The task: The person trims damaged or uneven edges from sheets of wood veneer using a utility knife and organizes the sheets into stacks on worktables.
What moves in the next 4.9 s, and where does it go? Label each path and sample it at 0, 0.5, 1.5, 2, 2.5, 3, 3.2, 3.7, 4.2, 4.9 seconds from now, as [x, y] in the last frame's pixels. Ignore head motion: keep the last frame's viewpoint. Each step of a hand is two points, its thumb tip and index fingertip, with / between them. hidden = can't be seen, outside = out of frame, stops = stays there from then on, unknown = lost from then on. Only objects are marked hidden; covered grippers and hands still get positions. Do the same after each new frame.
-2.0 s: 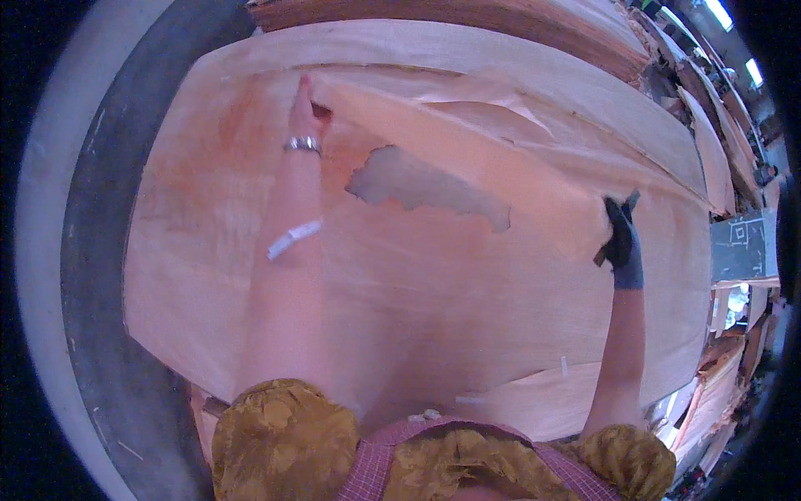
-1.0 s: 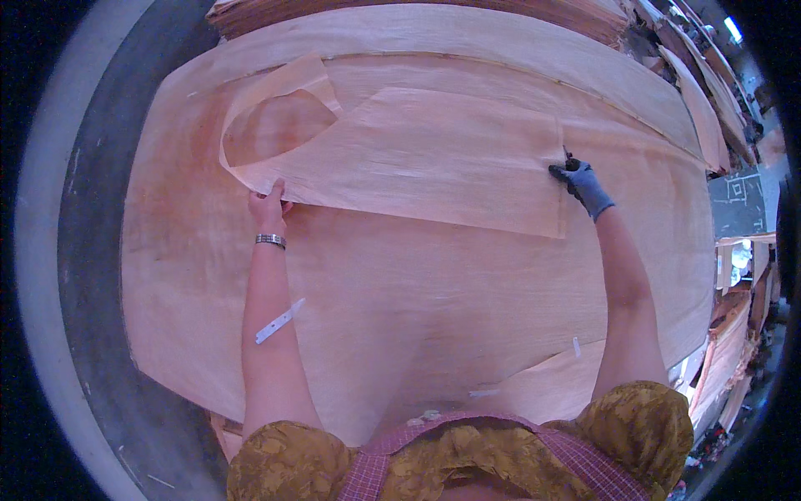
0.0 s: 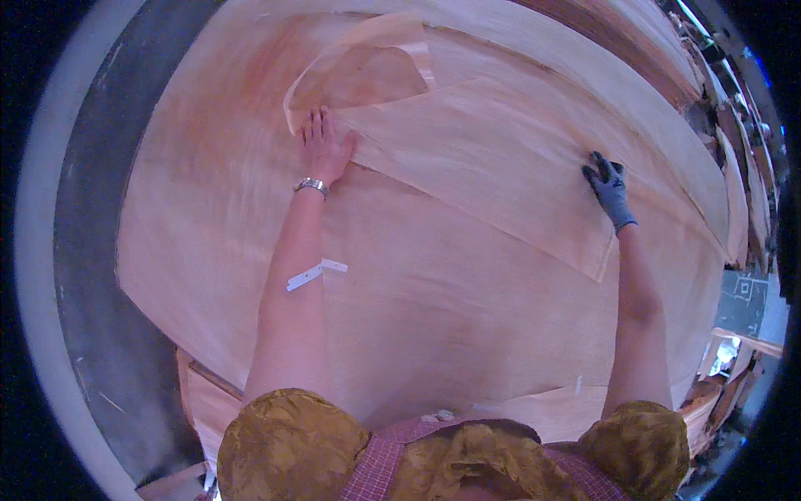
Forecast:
utility knife: [596, 175] [362, 120] [480, 232] [640, 293] [359, 129] [399, 128] [411, 125] [541, 137] [559, 197] [562, 308]
veneer patch piece: [482, 163] [470, 178] stops
left hand: [354, 132]/[328, 107] [339, 126]/[334, 106] [398, 176]/[388, 143] [411, 175]/[398, 142] [424, 170]/[392, 135] [399, 145]/[380, 98] [402, 158]/[386, 103] [436, 143]/[437, 93] [540, 189]/[545, 159] [558, 202]/[563, 175]
right hand: [589, 165]/[595, 148] [370, 134]/[374, 125] [488, 239]/[482, 230] [630, 281]/[628, 273] [377, 126]/[376, 122] [402, 137]/[402, 130] [420, 130]/[418, 123] [540, 140]/[541, 134] [564, 210]/[569, 202] [557, 313]/[561, 307]

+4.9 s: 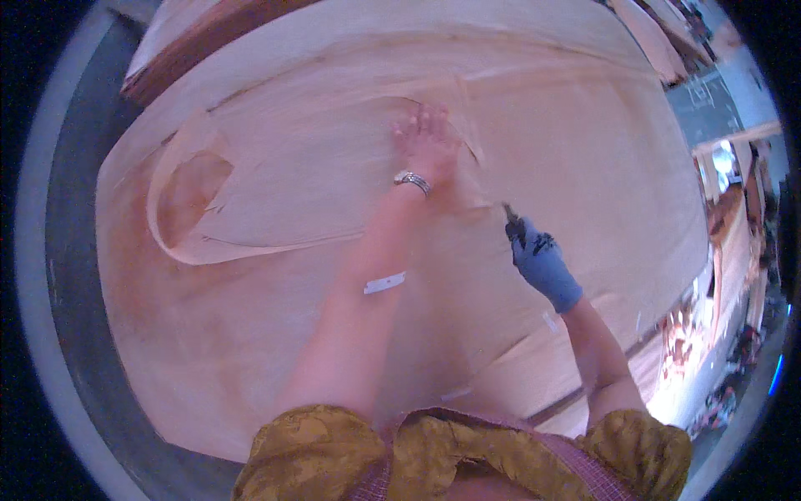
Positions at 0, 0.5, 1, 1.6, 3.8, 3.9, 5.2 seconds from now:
utility knife: [513, 223] [453, 187] [453, 173] [468, 170] [309, 178] [303, 174] [385, 266]
shorter curled veneer strip: hidden [397, 95] [216, 379] [221, 432] stops
left hand: [451, 135]/[442, 109] [369, 96]/[370, 85] [207, 434]/[199, 425] [301, 233]/[289, 206] [302, 216]/[267, 206] [302, 216]/[267, 206] [340, 282]/[320, 256]
right hand: [511, 230]/[512, 222] [453, 191]/[460, 182] [453, 179]/[462, 174] [465, 171]/[472, 168] [277, 176]/[283, 179] [273, 173]/[278, 176] [361, 248]/[362, 254]

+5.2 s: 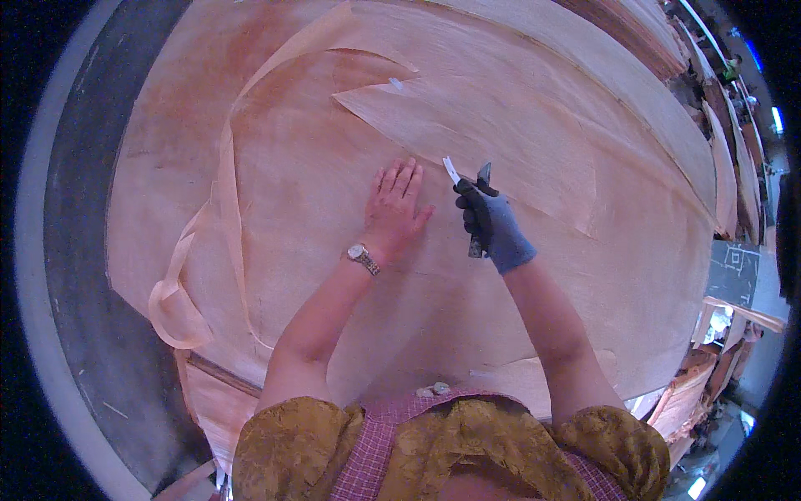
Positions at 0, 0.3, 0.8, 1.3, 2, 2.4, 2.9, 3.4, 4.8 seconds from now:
utility knife: [479, 210] [480, 204] [600, 228] [591, 241] [595, 143] [610, 178] [552, 262] [572, 315] [674, 374]
long curled veneer strip: [228, 144] [228, 144] [228, 144] [228, 144] [228, 144] [228, 144] [208, 203] [286, 421] hidden
small white tape piece: [451, 169] [463, 184] [442, 171] [442, 171] [442, 171] [442, 171] [442, 171] hidden hidden
small white tape piece: hidden hidden [585, 222] [577, 247] [579, 236] [579, 236] [579, 236] hidden hidden
left hand: [425, 203]/[425, 168] [445, 199]/[452, 177] [529, 218]/[543, 194] [567, 261]/[583, 233] [565, 191]/[566, 166] [519, 150]/[517, 122] [209, 215]/[196, 208] [289, 432]/[277, 430] [616, 403]/[608, 403]
right hand: [469, 183]/[462, 189] [460, 187]/[459, 197] [585, 222]/[586, 225] [581, 244]/[579, 246] [579, 150]/[593, 144] [605, 176]/[614, 171] [551, 258]/[559, 247] [566, 318]/[568, 304] [674, 376]/[675, 373]

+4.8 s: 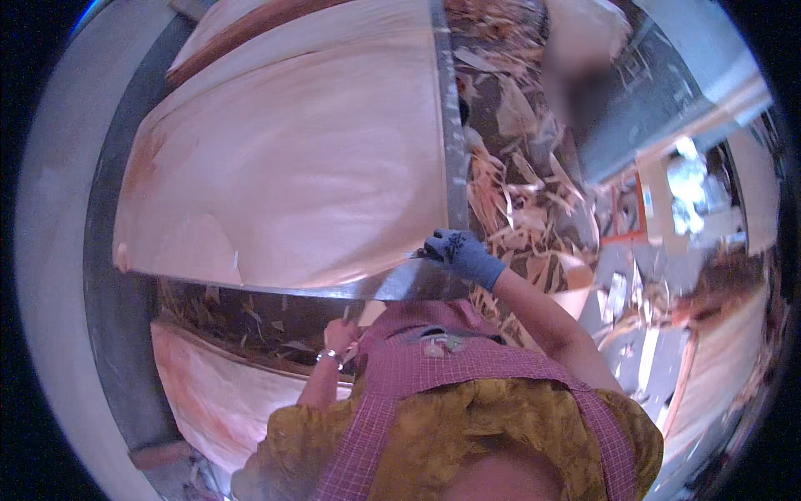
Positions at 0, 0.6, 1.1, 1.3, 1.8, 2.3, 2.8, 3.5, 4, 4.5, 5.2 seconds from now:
utility knife: [428, 253] [444, 133] [421, 43] [428, 38] [425, 53] [418, 34] [406, 39] [405, 11] [334, 19] [235, 92] [220, 81]
large veneer sheet: [307, 163] [313, 113] [296, 104] [294, 81] [286, 82] [291, 67] [293, 75] [296, 91] [278, 106] stops
leaf-shaped veneer scrap: hidden hidden hidden hidden [183, 147] [183, 147] [183, 147] [183, 147] [183, 147] [183, 147] [194, 133]
left hand: [351, 324]/[347, 327] [406, 265]/[407, 269] [386, 294]/[392, 293] [337, 220]/[340, 220] [337, 49]/[335, 55] [358, 21]/[358, 26] [359, 39]/[356, 43] [382, 32]/[370, 37] [356, 23]/[343, 27] [359, 30]/[346, 37] [363, 32]/[350, 40]
right hand: [430, 258]/[432, 251] [446, 139]/[442, 134] [426, 42]/[414, 33] [429, 38]/[420, 32] [423, 51]/[413, 50] [418, 35]/[403, 27] [403, 40]/[387, 34] [404, 11]/[401, 19] [336, 20]/[328, 25] [234, 89]/[227, 92] [212, 86]/[217, 89]

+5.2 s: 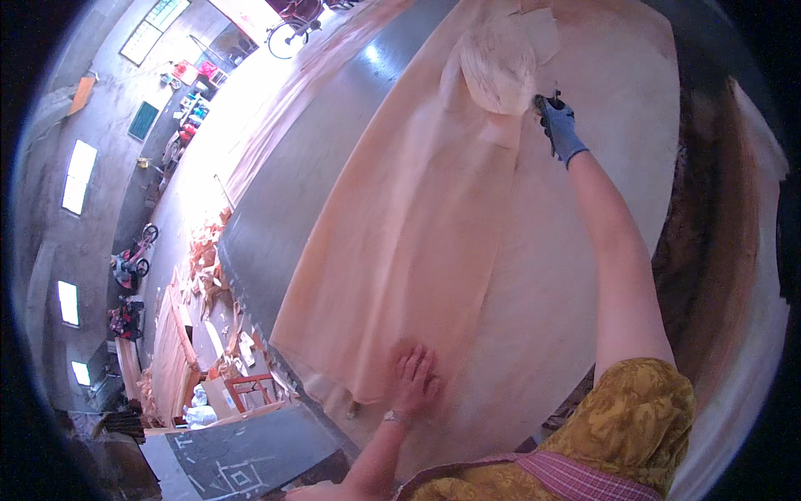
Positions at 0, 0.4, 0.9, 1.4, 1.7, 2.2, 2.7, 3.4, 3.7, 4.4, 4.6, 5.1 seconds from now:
utility knife: [552, 115] [677, 202] [619, 440] [466, 435] [384, 381] [409, 436] [515, 500] hidden hidden hidden hidden hidden
large veneer sheet: [476, 200] [476, 200] [476, 200] [476, 200] [498, 242] [497, 233] [522, 261] [689, 398] [726, 418] hidden hidden hidden
leaf-shaped veneer scrap: [498, 69] [604, 109] [593, 404] hidden hidden hidden hidden hidden hidden hidden hidden hidden
left hand: [436, 381]/[431, 353] [443, 373]/[436, 347] [366, 409]/[347, 402] [349, 399]/[341, 395] [337, 402]/[333, 398] [344, 438]/[345, 432] [418, 483]/[414, 473] outside/[496, 479] [549, 489]/[557, 480] outside outside outside/[614, 500]
right hand: [534, 99]/[535, 108] [673, 186]/[670, 183] [616, 437]/[625, 431] [458, 438]/[460, 423] [365, 382]/[375, 362] [403, 418]/[403, 421] [521, 495]/[516, 492] unknown

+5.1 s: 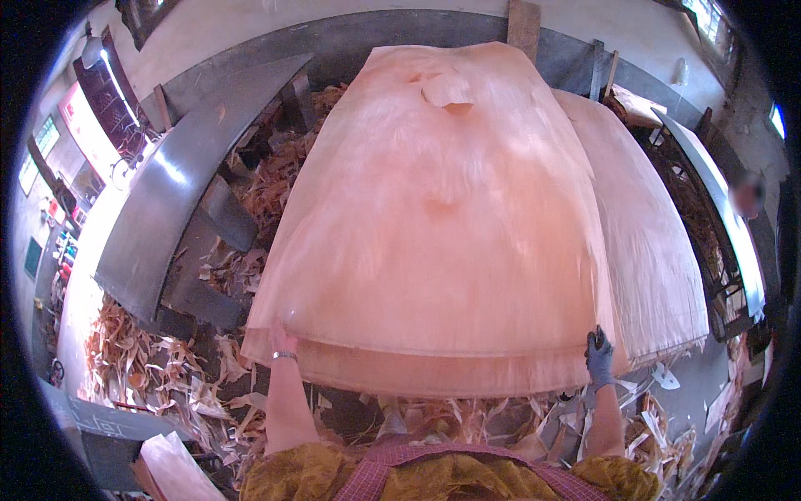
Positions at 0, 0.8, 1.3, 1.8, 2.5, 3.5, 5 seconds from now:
utility knife: [596, 346] [581, 360] [592, 367] [577, 373] [568, 377] [570, 404] [377, 417]
large veneer sheet: [444, 207] [442, 216] [412, 255] [402, 277] [419, 307] [430, 232] [430, 232]
left hand: [273, 313]/[282, 311] [283, 338]/[289, 336] [283, 348]/[285, 344] [270, 356]/[271, 360] [255, 353]/[256, 357] [342, 353]/[331, 330] [270, 430]/[264, 414]
right hand: [590, 333]/[597, 326] [576, 357]/[585, 345] [580, 359]/[589, 346] [576, 363]/[584, 352] [564, 369]/[575, 361] [565, 399]/[571, 401] [375, 405]/[384, 412]

